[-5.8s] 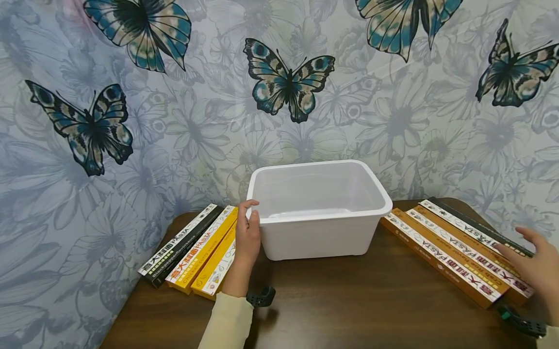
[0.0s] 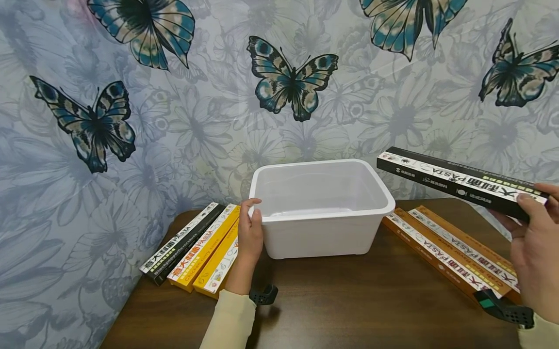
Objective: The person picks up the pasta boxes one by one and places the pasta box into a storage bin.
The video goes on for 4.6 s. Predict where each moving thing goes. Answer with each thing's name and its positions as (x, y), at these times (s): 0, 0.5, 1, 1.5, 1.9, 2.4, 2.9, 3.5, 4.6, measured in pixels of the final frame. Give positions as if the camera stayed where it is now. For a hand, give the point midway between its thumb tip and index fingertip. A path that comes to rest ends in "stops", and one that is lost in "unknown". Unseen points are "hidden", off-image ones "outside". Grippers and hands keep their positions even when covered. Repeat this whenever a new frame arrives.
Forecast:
black pasta box: (459, 181) (425, 183) (400, 193) (384, 193) (374, 193) (364, 195) (352, 200) (347, 206) hidden
right hand: (529, 190) (500, 188) (468, 186) (446, 182) (435, 176) (419, 176) (394, 179) (376, 187) (368, 193)

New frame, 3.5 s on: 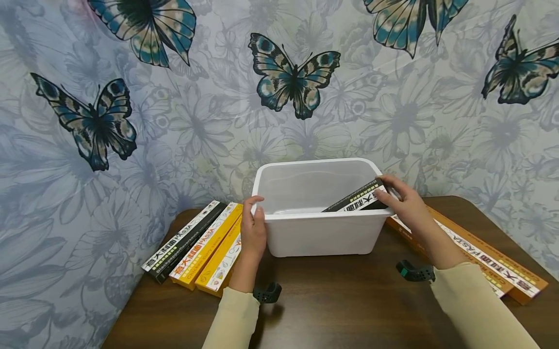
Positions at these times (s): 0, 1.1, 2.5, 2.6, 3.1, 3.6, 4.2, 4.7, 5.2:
right hand: (379, 185) (371, 191) (389, 203) (390, 204) (406, 212) (428, 221) (449, 233) (464, 238) (482, 241)

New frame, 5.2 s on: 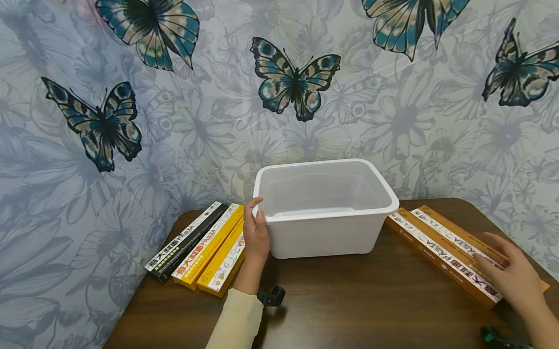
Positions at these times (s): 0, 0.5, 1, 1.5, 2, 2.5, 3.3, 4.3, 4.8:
orange-brown pasta box: (470, 244) (470, 244) (470, 244) (470, 244) (475, 247) (476, 247) (482, 244) (481, 242) (481, 237)
right hand: (484, 243) (503, 249) (513, 257) (521, 261) (521, 264) (519, 265) (538, 256) (543, 252) (538, 251)

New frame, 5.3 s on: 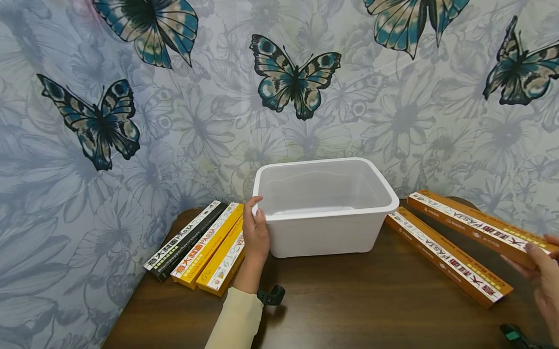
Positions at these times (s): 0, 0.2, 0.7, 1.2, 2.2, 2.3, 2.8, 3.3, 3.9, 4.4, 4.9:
orange-brown pasta box: (479, 226) (479, 222) (475, 209) (463, 194) (412, 187) (407, 187) (391, 186) (380, 183) (365, 183) (354, 191) (344, 195)

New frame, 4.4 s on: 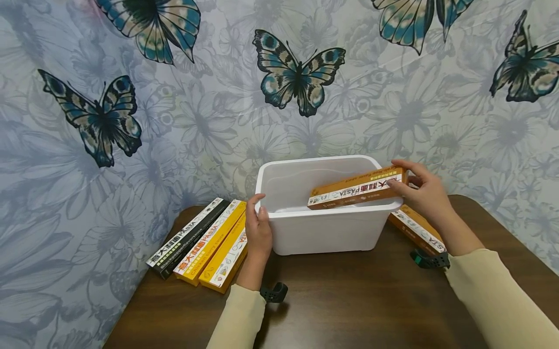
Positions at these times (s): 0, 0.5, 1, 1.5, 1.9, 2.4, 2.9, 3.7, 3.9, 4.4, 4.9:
orange-brown pasta box: (358, 189) (348, 193) (337, 196) (317, 206) stops
right hand: (393, 172) (377, 176) (368, 179) (371, 177) (381, 172) (389, 177) (392, 186) (403, 210) (412, 215) (438, 221) (448, 229)

